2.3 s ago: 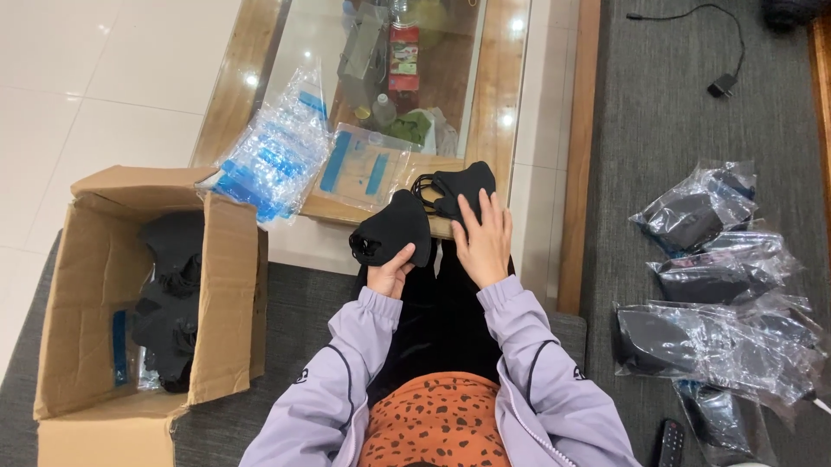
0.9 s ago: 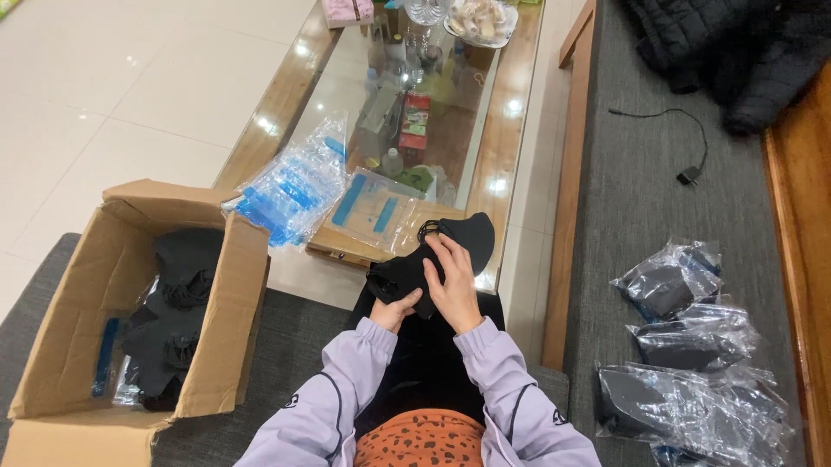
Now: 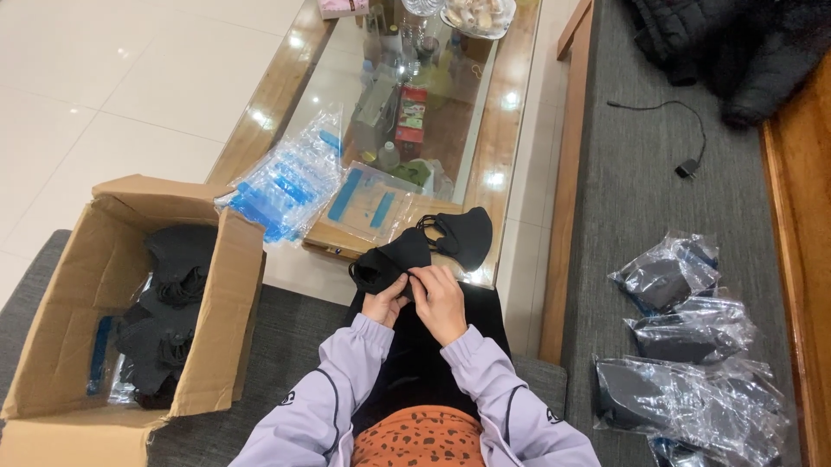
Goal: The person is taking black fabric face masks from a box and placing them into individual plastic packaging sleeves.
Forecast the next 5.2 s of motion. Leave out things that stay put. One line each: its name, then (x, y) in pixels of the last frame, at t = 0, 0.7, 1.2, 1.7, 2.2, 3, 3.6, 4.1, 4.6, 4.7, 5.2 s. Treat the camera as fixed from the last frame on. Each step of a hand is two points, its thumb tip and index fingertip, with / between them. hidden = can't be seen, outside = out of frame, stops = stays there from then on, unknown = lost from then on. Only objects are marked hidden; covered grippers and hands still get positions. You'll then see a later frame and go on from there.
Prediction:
black fabric face mask: (410, 248) (464, 229) (466, 230) (468, 231) (468, 231) (468, 231) (468, 231) (468, 231) hidden hidden hidden
black fabric face mask: hidden hidden hidden hidden hidden hidden (408, 251) (418, 247) (460, 230) stops
right hand: (413, 277)/(410, 272) (474, 251)/(473, 249) (477, 250)/(494, 237) (465, 255)/(478, 241) (426, 257)/(434, 234) (421, 262)/(423, 258) (418, 274)/(418, 266) (439, 264)/(440, 256) (472, 248)/(474, 243) (473, 248)/(476, 243) (475, 246)/(479, 239)

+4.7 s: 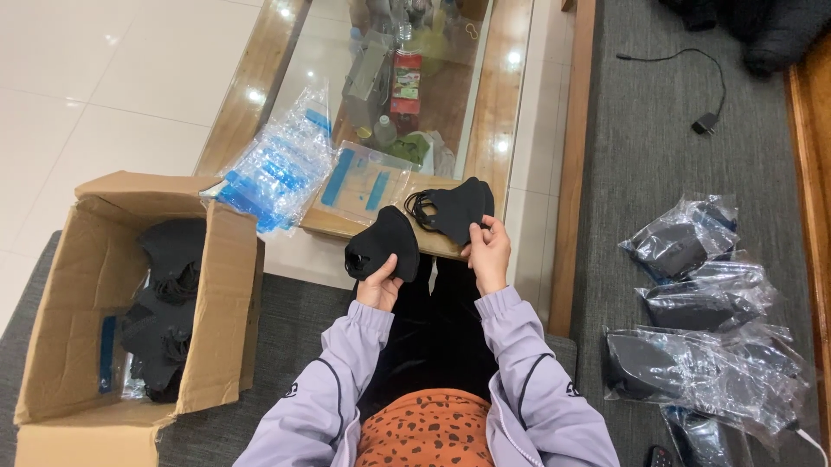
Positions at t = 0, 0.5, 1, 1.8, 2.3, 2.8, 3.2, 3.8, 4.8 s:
stack of black face masks: (384, 245) (385, 243) (385, 242) (396, 247) (404, 247) (406, 253) (401, 256) (391, 259) (390, 249)
black fabric face mask: hidden hidden hidden hidden hidden hidden hidden (416, 230) (457, 206)
left hand: (395, 256)/(389, 243) (397, 255)/(389, 241) (397, 255)/(390, 242) (406, 259)/(398, 240) (409, 255)/(403, 240) (418, 265)/(414, 251) (422, 269)/(418, 254) (414, 263)/(411, 251) (399, 258)/(392, 240)
right hand: (474, 226)/(477, 220) (476, 223)/(481, 215) (483, 224)/(492, 214) (458, 238)/(469, 209) (444, 239)/(452, 211) (427, 238)/(437, 209) (431, 231)/(428, 221) (419, 249)/(418, 243) (472, 234)/(476, 230)

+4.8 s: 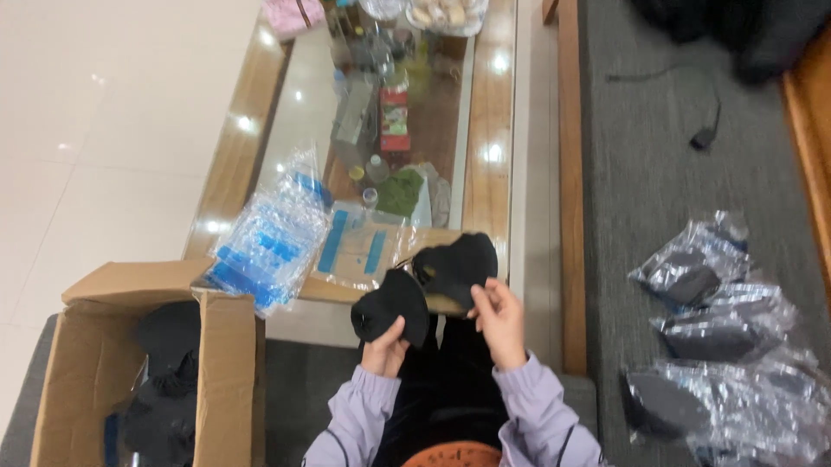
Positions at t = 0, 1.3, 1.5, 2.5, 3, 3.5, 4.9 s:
stack of black face masks: (392, 309) (395, 309) (396, 308) (402, 324) (397, 321) (385, 316) (396, 303)
black fabric face mask: hidden hidden hidden hidden hidden (411, 295) (464, 262)
left hand: (402, 319)/(393, 298) (403, 322)/(396, 299) (405, 322)/(396, 298) (423, 334)/(416, 311) (419, 330)/(415, 312) (408, 322)/(403, 307) (406, 317)/(395, 295)
right hand: (475, 291)/(479, 286) (475, 288)/(481, 270) (460, 295)/(460, 279) (428, 303)/(423, 286) (421, 311)/(421, 304) (417, 325)/(413, 317) (486, 276)/(492, 271)

